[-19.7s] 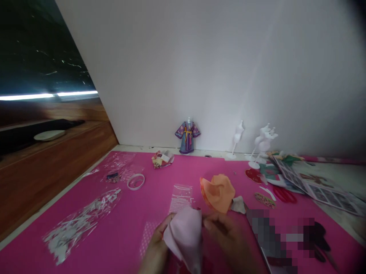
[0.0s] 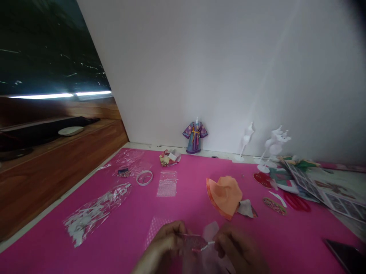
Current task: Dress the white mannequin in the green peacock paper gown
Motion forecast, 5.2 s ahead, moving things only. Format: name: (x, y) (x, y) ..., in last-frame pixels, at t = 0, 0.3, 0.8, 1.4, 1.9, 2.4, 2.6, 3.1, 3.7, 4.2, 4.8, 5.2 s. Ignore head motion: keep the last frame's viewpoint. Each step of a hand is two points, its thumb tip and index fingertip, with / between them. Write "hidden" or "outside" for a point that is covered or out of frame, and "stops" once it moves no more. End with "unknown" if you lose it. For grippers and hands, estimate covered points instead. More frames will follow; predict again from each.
pale pink fabric piece: (209, 251) (203, 239) (203, 239) hidden hidden hidden hidden hidden hidden hidden hidden hidden
small clear pearl sticker strip: (194, 244) (179, 230) (169, 223) (168, 186) (173, 177) (174, 177) (174, 178) (175, 178) (175, 176) (177, 176) (177, 176) (174, 180)
left hand: (181, 246)/(181, 244) (172, 235)/(169, 231) (175, 207)/(175, 212) (169, 185)/(168, 188) (172, 174)/(171, 178) (174, 174)/(172, 177) (173, 176)/(171, 177) (172, 178)/(169, 177) (173, 174)/(171, 176) (174, 176)/(177, 176) (174, 176)/(176, 177) (171, 180)/(174, 180)
right hand: (218, 230)/(219, 251) (212, 216)/(210, 234) (183, 205)/(189, 214) (174, 181)/(176, 187) (172, 173)/(173, 178) (175, 175)/(176, 179) (176, 176)/(177, 179) (177, 175)/(179, 176) (183, 168)/(178, 175) (183, 170)/(180, 175) (177, 174)/(179, 177) (177, 173)/(178, 175)

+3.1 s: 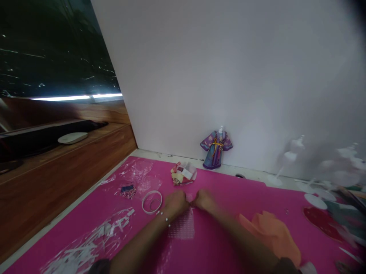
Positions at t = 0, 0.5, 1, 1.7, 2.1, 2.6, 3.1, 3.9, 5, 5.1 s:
small clear pearl sticker strip: (190, 202) (192, 202) (196, 204) (196, 205) (191, 209) (191, 218) (188, 230) (203, 259) (207, 262) (208, 263)
left hand: (188, 203)/(183, 201) (189, 198)/(186, 200) (192, 204)/(195, 205) (192, 204)/(194, 205) (187, 210)/(190, 208) (189, 220)/(191, 226) (188, 222)/(190, 207) (198, 248)/(192, 224) (213, 273)/(199, 246) (214, 273)/(199, 246)
right hand: (193, 198)/(196, 199) (202, 192)/(196, 202) (203, 195)/(201, 205) (196, 202)/(199, 207) (194, 197)/(195, 199) (192, 196)/(193, 196) (193, 195)/(195, 200) (204, 260)/(208, 269) (213, 264)/(214, 273) (215, 261)/(217, 273)

